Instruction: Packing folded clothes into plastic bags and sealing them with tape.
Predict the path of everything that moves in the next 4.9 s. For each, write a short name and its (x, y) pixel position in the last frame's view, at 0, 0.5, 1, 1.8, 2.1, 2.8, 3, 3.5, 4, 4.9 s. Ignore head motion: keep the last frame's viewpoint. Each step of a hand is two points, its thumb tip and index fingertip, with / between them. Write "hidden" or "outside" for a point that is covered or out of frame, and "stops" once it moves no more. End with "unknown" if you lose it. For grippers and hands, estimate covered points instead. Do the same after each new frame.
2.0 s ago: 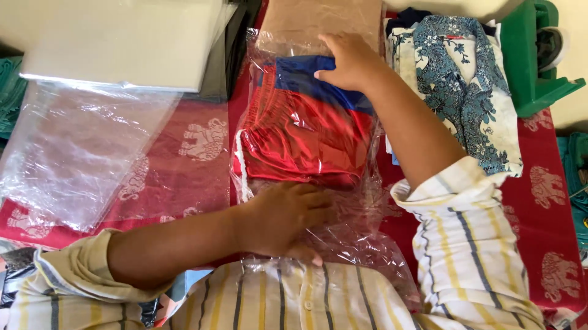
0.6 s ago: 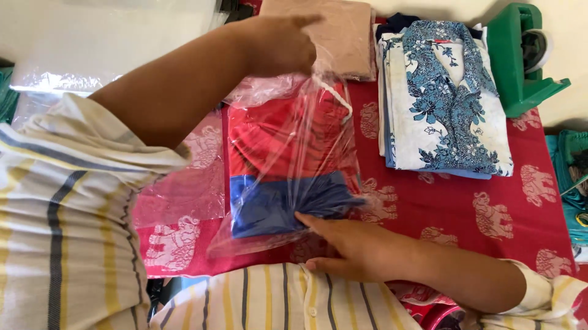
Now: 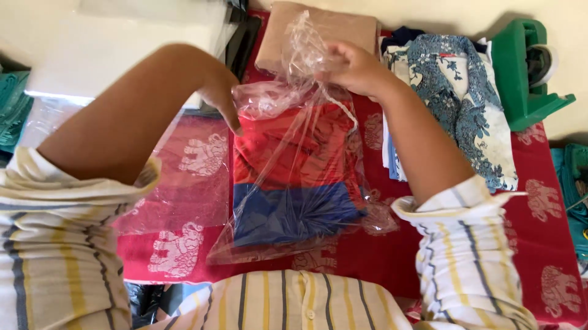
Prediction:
red and blue shorts in a clear plastic bag: (296, 165) (299, 161) (302, 156) (300, 154) (307, 164) (300, 168) (304, 163) (302, 168) (299, 176) (301, 174)
left hand: (241, 137)/(236, 104) (259, 48)/(280, 56) (248, 16)/outside (235, 214)/(228, 209) (241, 217)/(246, 211) (241, 152)/(245, 135) (274, 125)/(271, 109) (261, 117)/(264, 112) (275, 142)/(276, 103) (296, 205)/(284, 138)
right hand: (315, 74)/(327, 45) (367, 44)/(371, 43) (386, 24)/(379, 27) (374, 224)/(383, 218) (381, 217)/(390, 220) (352, 186)/(353, 157) (342, 164)/(345, 131) (327, 119)/(327, 98) (314, 165)/(318, 121) (311, 191)/(311, 134)

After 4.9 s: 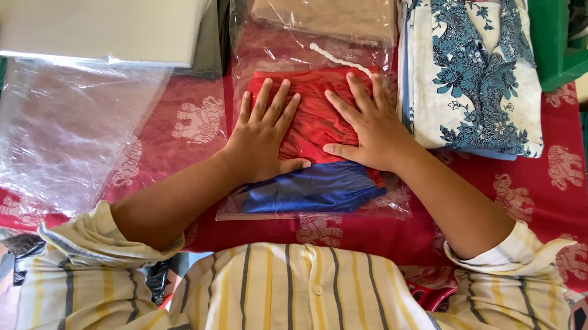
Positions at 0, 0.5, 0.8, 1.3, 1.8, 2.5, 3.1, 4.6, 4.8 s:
red and blue shorts in a clear plastic bag: (314, 136) (312, 129) (311, 130) (311, 132) (309, 125) (317, 138) (317, 139) (320, 157) (321, 158)
left hand: (308, 169)/(298, 95) (305, 218)/(320, 154) (288, 224)/(310, 162) (264, 199)/(268, 192) (255, 190)/(262, 183) (248, 163)/(262, 155) (279, 187)/(286, 174) (288, 179)/(302, 159) (286, 175)/(293, 150)
right hand: (325, 155)/(328, 91) (329, 222)/(321, 150) (330, 221)/(322, 157) (365, 197)/(350, 180) (361, 188)/(350, 172) (364, 164)/(354, 160) (393, 167)/(389, 151) (364, 175)/(355, 167) (350, 203)/(350, 167)

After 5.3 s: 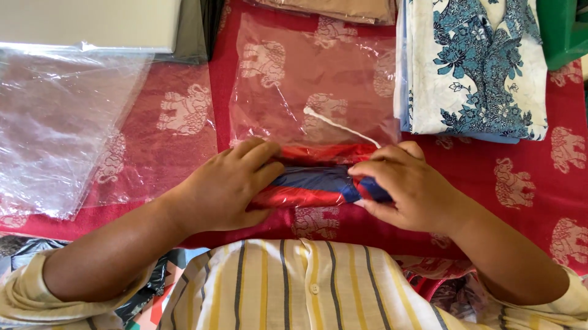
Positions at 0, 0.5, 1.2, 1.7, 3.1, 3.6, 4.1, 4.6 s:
red and blue shorts in a clear plastic bag: (314, 172) (321, 182) (319, 169) (316, 178) (313, 165) (317, 141) (323, 147) (312, 156)
left hand: (265, 215)/(277, 170) (271, 173)/(254, 169) (293, 131)/(319, 118) (304, 132)/(323, 114) (299, 104)/(293, 110) (266, 102)/(285, 87) (270, 89)/(284, 71) (346, 121)/(371, 100)
right hand: (361, 197)/(353, 170) (371, 160)/(362, 147) (287, 210)/(255, 148) (301, 232)/(280, 153) (346, 192)/(328, 138) (266, 194)/(252, 112) (262, 200)/(253, 129) (332, 192)/(331, 129)

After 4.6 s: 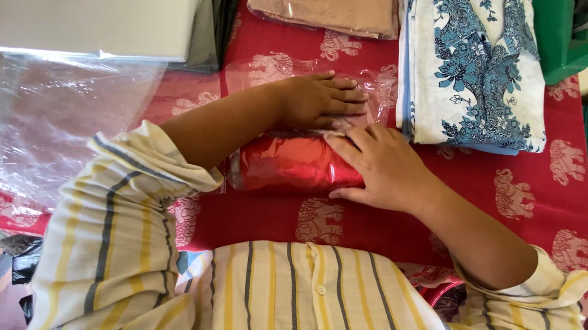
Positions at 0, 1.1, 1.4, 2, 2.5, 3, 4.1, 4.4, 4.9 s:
red and blue shorts in a clear plastic bag: (311, 160) (312, 158) (311, 142) (314, 127) (317, 119) (320, 105) (327, 82) (326, 81) (321, 80)
left hand: (343, 127)/(367, 107) (259, 196)/(255, 139) (258, 151)/(256, 134) (269, 124)/(280, 120) (278, 149)/(290, 97) (275, 124)/(285, 88) (263, 108)/(266, 69) (264, 104)/(265, 65) (254, 77)/(252, 62)
right hand: (330, 196)/(329, 134) (361, 185)/(359, 149) (362, 142)/(362, 133) (350, 162)/(355, 113) (355, 145)/(348, 102) (370, 124)/(361, 96) (396, 77)/(403, 70) (394, 95)/(393, 73) (400, 102)/(399, 74)

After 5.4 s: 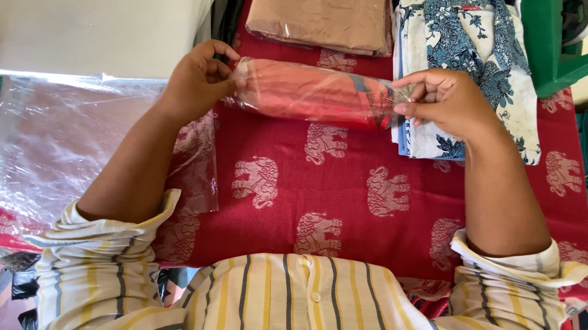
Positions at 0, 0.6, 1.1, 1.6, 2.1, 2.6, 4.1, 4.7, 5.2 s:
red and blue shorts in a clear plastic bag: (317, 93) (317, 93) (315, 94) (314, 96) (312, 98) (307, 93) (306, 85) (303, 83) (308, 85)
strip of clear tape: hidden hidden hidden hidden hidden hidden (587, 34) (563, 80) (410, 68)
left hand: (243, 83)/(238, 63) (236, 89)/(241, 64) (219, 63)/(231, 64) (236, 64)/(221, 69) (288, 115)/(311, 99) (297, 115)/(306, 102) (290, 108)/(306, 88) (290, 111)/(304, 89) (294, 112)/(310, 90)
right hand: (397, 113)/(392, 87) (404, 100)/(404, 89) (405, 102)/(403, 104) (396, 114)/(394, 114) (398, 114)/(394, 113) (341, 130)/(333, 93) outside (560, 79)/(562, 101) (390, 85)/(394, 88)

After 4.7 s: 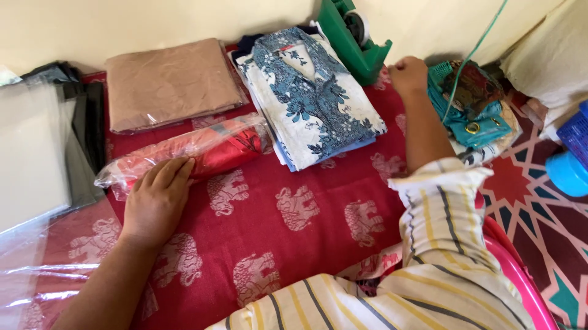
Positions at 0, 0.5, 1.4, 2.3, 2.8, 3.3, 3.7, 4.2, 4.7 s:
red and blue shorts in a clear plastic bag: (188, 156) (194, 155) (199, 155) (196, 157) (203, 162) (189, 150) (195, 153) (204, 155) (201, 153)
strip of clear tape: (389, 66) (262, 111) (199, 149) hidden hidden hidden hidden hidden hidden
left hand: (188, 183)/(191, 160) (193, 183)/(197, 159) (201, 181)/(199, 163) (164, 169)/(151, 156) (152, 175)/(122, 140) (138, 176)/(130, 155) (132, 177)/(128, 161) (150, 180)/(142, 169) (148, 178)/(154, 178)
right hand: (387, 65)/(397, 79) (254, 130)/(260, 130) (207, 159)/(198, 140) (226, 135)/(217, 115) (249, 162)/(246, 138) (255, 150)/(241, 124) (254, 161)/(234, 134) (260, 156)/(239, 130) (258, 154)/(237, 129)

